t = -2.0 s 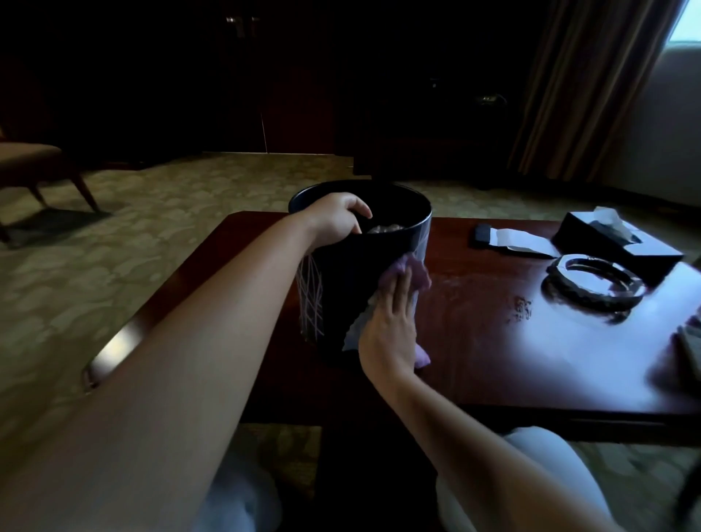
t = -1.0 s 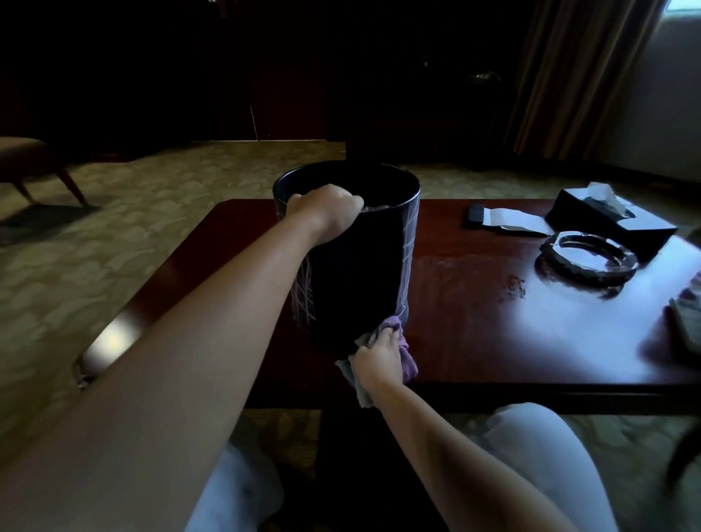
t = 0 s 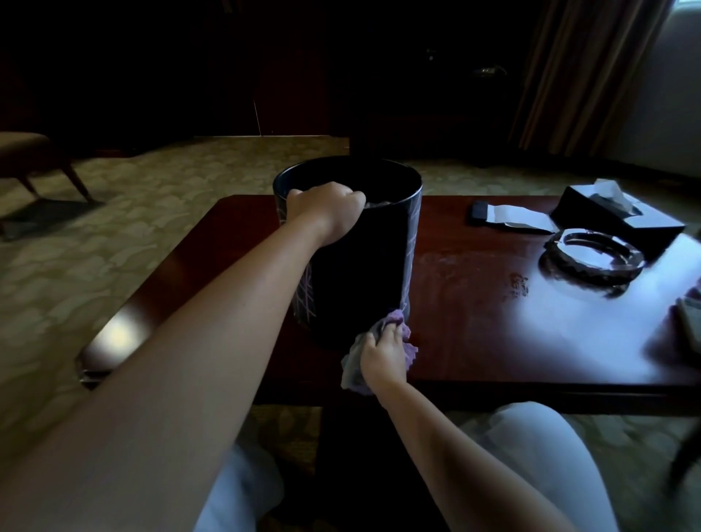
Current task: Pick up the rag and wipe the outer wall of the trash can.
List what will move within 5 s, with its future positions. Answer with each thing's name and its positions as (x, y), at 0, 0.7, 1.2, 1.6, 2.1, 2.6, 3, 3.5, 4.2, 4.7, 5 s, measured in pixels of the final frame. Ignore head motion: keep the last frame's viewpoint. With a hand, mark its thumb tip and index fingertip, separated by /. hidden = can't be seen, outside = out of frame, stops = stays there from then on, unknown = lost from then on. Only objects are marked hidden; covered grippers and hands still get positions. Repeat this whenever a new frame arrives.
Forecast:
purple, gray and blue rag: (378, 351) (402, 354) (404, 357) (401, 370) (387, 367) (385, 370) (391, 367) (377, 367) (356, 267) (361, 323) (367, 246)
black patterned trash can: (349, 251) (350, 251) (348, 250) (337, 255) (336, 255) (342, 256) stops
left hand: (349, 187)/(342, 209) (346, 186)/(340, 207) (350, 187)/(337, 209) (327, 188)/(309, 215) (370, 180)/(352, 222) (357, 185)/(338, 222) (347, 189)/(334, 220) (349, 189)/(338, 218) (342, 176)/(352, 219) stops
right hand: (371, 332)/(393, 318) (379, 347)/(395, 325) (382, 348)/(392, 323) (378, 366)/(378, 348) (363, 353)/(375, 334) (358, 362)/(373, 336) (375, 343)/(393, 321) (373, 341)/(386, 325) (367, 239)/(386, 210) (374, 294)/(390, 271) (374, 230)/(388, 189)

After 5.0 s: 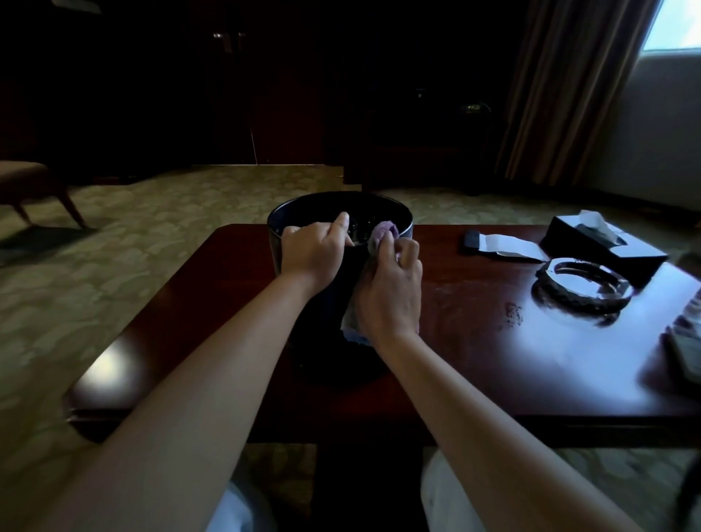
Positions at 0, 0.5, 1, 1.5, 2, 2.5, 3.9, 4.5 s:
purple, gray and blue rag: (367, 280) (363, 289) (350, 416) (358, 314) (357, 380) (358, 409) (369, 416) (360, 421)
left hand: (340, 210)/(355, 252) (336, 203)/(357, 248) (348, 211)/(341, 255) (352, 225)/(339, 261) (351, 226)/(339, 262) (351, 225)/(338, 262) (347, 224)/(327, 255) (339, 223)/(331, 258)
right hand: (374, 265)/(386, 225) (371, 270)/(385, 229) (360, 379)/(370, 359) (376, 283)/(391, 256) (378, 342)/(387, 322) (377, 376)/(381, 359) (381, 380)/(388, 359) (378, 389)/(379, 369)

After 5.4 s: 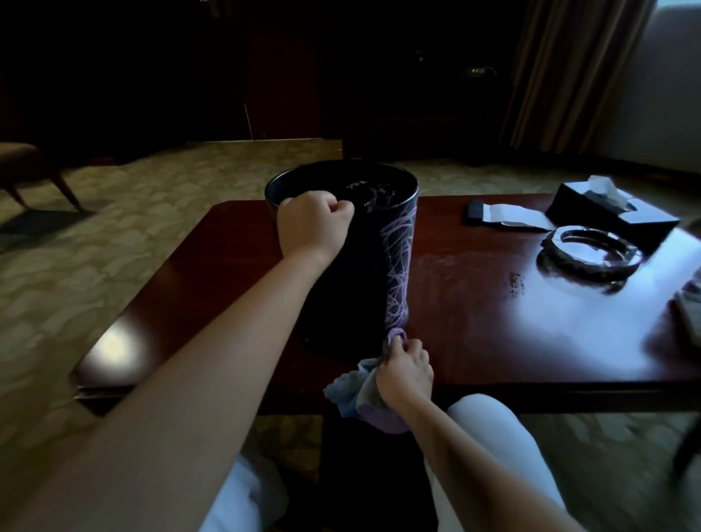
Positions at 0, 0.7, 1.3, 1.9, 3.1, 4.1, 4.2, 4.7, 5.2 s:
purple, gray and blue rag: (369, 389) (367, 395) (357, 386) (376, 273) (381, 264) (377, 268) (375, 278) (360, 334) (361, 321)
right hand: (388, 356)/(395, 333) (385, 363)/(391, 337) (373, 345)/(385, 322) (364, 260)/(386, 212) (387, 252)/(387, 211) (385, 252)/(393, 201) (380, 253)/(388, 202) (374, 290)/(390, 256) (381, 260)/(403, 231)

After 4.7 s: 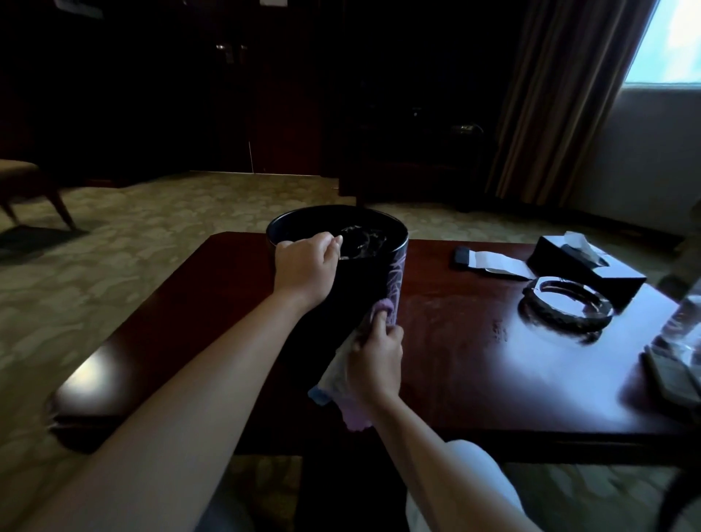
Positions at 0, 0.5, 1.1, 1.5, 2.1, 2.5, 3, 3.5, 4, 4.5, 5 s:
purple, gray and blue rag: (347, 373) (349, 360) (350, 392) (345, 385) (355, 426) (344, 433) (353, 437) (366, 432) (387, 425) (394, 421) (386, 429)
left hand: (337, 232)/(332, 260) (337, 232)/(333, 259) (337, 233)/(332, 261) (335, 233)/(330, 260) (339, 239)/(320, 271) (336, 239)/(320, 272) (333, 242)/(320, 272) stops
right hand: (363, 330)/(380, 298) (371, 302)/(393, 275) (368, 335)/(385, 310) (365, 339)/(386, 315) (370, 385)/(377, 364) (362, 385)/(366, 374) (363, 394)/(372, 376) (377, 383)/(383, 366) (391, 376)/(386, 360) (398, 374)/(390, 352) (393, 383)/(387, 360)

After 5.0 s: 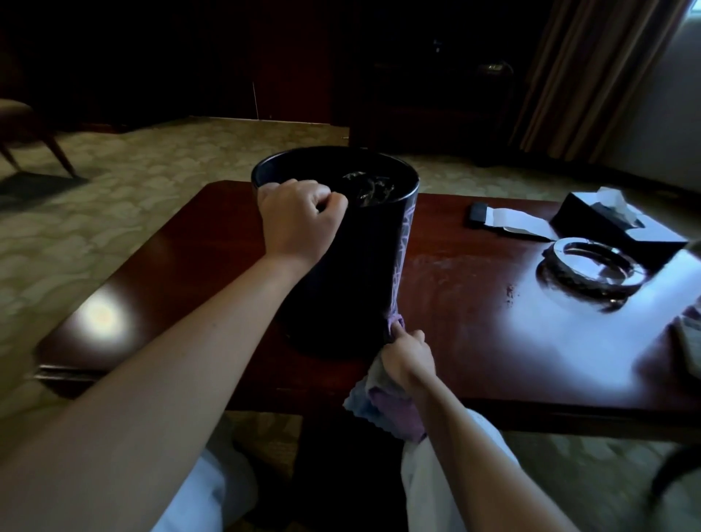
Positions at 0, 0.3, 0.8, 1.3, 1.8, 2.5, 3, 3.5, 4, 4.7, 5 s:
purple, gray and blue rag: (383, 393) (380, 390) (375, 396) (377, 396) (368, 398) (345, 395) (340, 373) (341, 327) (345, 294) (349, 263) (345, 325)
left hand: (330, 192)/(312, 223) (329, 194)/(313, 222) (329, 192)/(314, 221) (331, 192)/(315, 225) (321, 193)/(300, 220) (330, 186)/(318, 211) (333, 192)/(315, 216) (333, 193)/(314, 218) (339, 188)/(317, 219) (339, 191)/(318, 219) (325, 177)/(332, 217)
right hand: (393, 347)/(388, 322) (393, 342)/(391, 321) (386, 351)/(385, 328) (392, 355)/(384, 333) (381, 358)/(377, 330) (361, 352)/(369, 331) (359, 324)/(379, 301) (355, 296)/(380, 268) (354, 271)/(384, 236) (347, 247)/(382, 201) (351, 285)/(385, 248)

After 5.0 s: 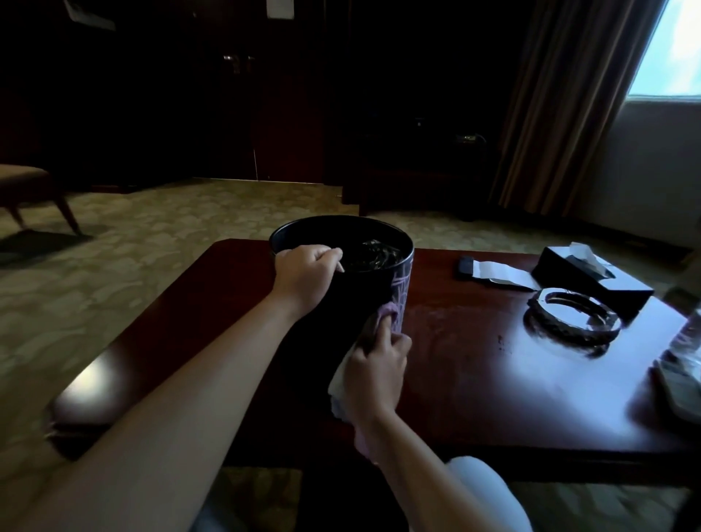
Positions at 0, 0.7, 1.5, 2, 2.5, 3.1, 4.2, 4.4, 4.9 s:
purple, gray and blue rag: (354, 373) (346, 324) (351, 347) (335, 353) (345, 395) (357, 459) (353, 445) (352, 446) (370, 445)
left hand: (337, 245)/(342, 277) (330, 249)/(340, 263) (306, 248)/(318, 237) (315, 258)/(329, 253) (339, 252)/(342, 272) (365, 246)/(347, 282) stops
right hand: (359, 337)/(387, 302) (350, 306)/(367, 262) (355, 294)/(376, 252) (336, 298)/(359, 252) (341, 342)/(368, 302) (359, 400)/(385, 375) (360, 397)/(379, 377) (361, 396)/(379, 377) (376, 392)/(381, 374)

